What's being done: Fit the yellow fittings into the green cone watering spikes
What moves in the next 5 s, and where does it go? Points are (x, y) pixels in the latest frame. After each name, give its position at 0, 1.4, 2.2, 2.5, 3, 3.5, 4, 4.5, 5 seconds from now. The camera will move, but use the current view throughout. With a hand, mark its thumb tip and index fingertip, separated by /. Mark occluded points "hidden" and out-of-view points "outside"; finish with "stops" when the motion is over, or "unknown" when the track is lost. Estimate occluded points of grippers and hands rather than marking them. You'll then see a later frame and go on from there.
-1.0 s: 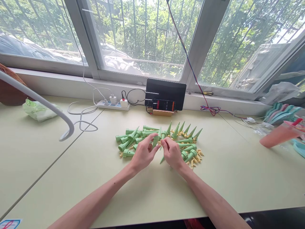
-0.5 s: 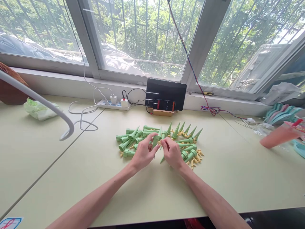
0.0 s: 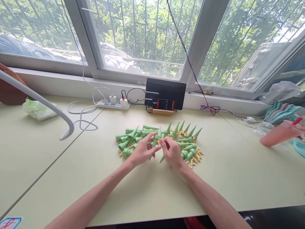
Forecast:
green cone watering spike: (155, 142) (155, 151) (155, 151) (155, 151) (155, 149) (154, 150) (155, 152) (156, 151) (155, 142)
left hand: (162, 146)/(159, 134) (165, 150)/(165, 140) (165, 150)/(163, 140) (165, 151)/(163, 139) (165, 152)/(163, 139) (161, 150)/(164, 136) (162, 150)/(164, 137) (162, 149)/(163, 137) (160, 147)/(161, 135)
right hand: (161, 140)/(163, 148) (161, 144)/(158, 147) (162, 144)/(159, 148) (162, 144)/(159, 148) (161, 144)/(158, 146) (161, 144)/(158, 146) (161, 144)/(158, 147) (161, 144)/(159, 147) (166, 137)/(163, 139)

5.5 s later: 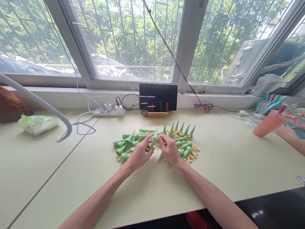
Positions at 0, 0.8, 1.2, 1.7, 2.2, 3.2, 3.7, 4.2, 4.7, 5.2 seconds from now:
green cone watering spike: (153, 142) (158, 140) (158, 144) (160, 139) (161, 142) (165, 147) (161, 145) (162, 146) (162, 146) (159, 148)
left hand: (155, 148)/(155, 135) (154, 147)/(156, 139) (153, 147)/(156, 146) (154, 144)/(156, 140) (152, 146)/(154, 142) (161, 155)/(162, 161) (162, 156)/(163, 160) (163, 158)/(166, 159) (161, 158)/(162, 161) (157, 159)/(160, 161)
right hand: (159, 138)/(156, 141) (156, 143)/(157, 137) (156, 147)/(158, 140) (167, 134)/(164, 133) (154, 149)/(150, 150) (159, 128)/(158, 128) (160, 133)/(162, 135) (161, 131)/(161, 132) (164, 131)/(163, 127) (162, 142)/(159, 143)

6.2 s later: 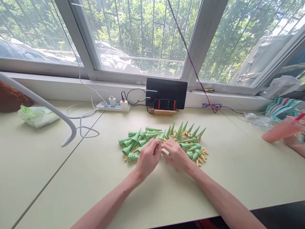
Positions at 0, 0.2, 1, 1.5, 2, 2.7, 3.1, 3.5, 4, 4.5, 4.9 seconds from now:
left hand: (160, 146)/(162, 145) (162, 147)/(163, 147) (160, 145)/(161, 141) (158, 141)/(160, 141) (160, 144)/(160, 146) (161, 147)/(161, 145) (160, 146)/(159, 150) (162, 140)/(157, 147) (162, 140)/(157, 148) (162, 140)/(162, 146) (163, 141)/(163, 146)
right hand: (163, 151)/(159, 151) (166, 146)/(162, 143) (167, 146)/(163, 144) (166, 147)/(163, 148) (165, 148)/(162, 148) (165, 149)/(162, 150) (167, 144)/(164, 146) (170, 144)/(166, 142) (168, 146)/(165, 146) stops

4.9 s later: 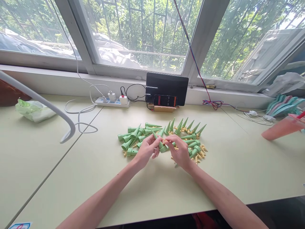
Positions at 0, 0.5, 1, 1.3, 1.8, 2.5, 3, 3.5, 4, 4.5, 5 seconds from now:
left hand: (163, 137)/(162, 142) (162, 136)/(160, 141) (163, 137)/(161, 140) (163, 139)/(161, 141) (162, 139)/(160, 141) (163, 144)/(164, 142) (162, 136)/(161, 151) (167, 143)/(162, 148) (164, 143)/(167, 142) (160, 135)/(158, 153) (165, 141)/(160, 150)
right hand: (168, 142)/(165, 143) (168, 142)/(165, 141) (167, 141)/(166, 143) (167, 141)/(166, 143) (165, 143)/(162, 142) (166, 141)/(169, 148) stops

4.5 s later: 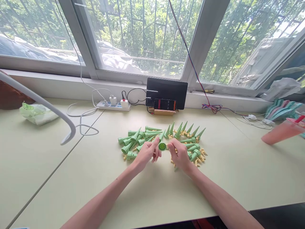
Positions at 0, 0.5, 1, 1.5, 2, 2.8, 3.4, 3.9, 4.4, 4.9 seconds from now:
green cone watering spike: (162, 146) (163, 147) (164, 145) (167, 139) (165, 149) (163, 142) (162, 148) (164, 146) (163, 144) (164, 142)
yellow fitting: (168, 146) (168, 145) (168, 144) (172, 140) (169, 143) (168, 143) (167, 146) (168, 146) (168, 144) (168, 141)
left hand: (160, 139)/(158, 157) (165, 144)/(160, 153) (165, 148)/(169, 145) (161, 141)/(162, 145) (164, 144)/(162, 154) (164, 146)/(164, 140) (161, 140)/(163, 156) (165, 146)/(161, 154) (164, 148)/(166, 147) (161, 139)/(161, 152)

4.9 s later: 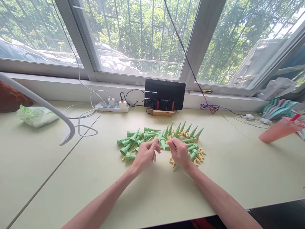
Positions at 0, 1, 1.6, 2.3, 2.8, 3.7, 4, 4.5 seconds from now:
green cone watering spike: (163, 142) (163, 146) (163, 142) (164, 149) (163, 146) (164, 150) (163, 148) (164, 141)
left hand: (160, 140)/(160, 153) (165, 150)/(163, 150) (160, 140)/(158, 157) (164, 146)/(161, 159) (163, 150)/(166, 145) (164, 146)/(162, 156) (166, 150)/(161, 149) (163, 145)/(162, 143)

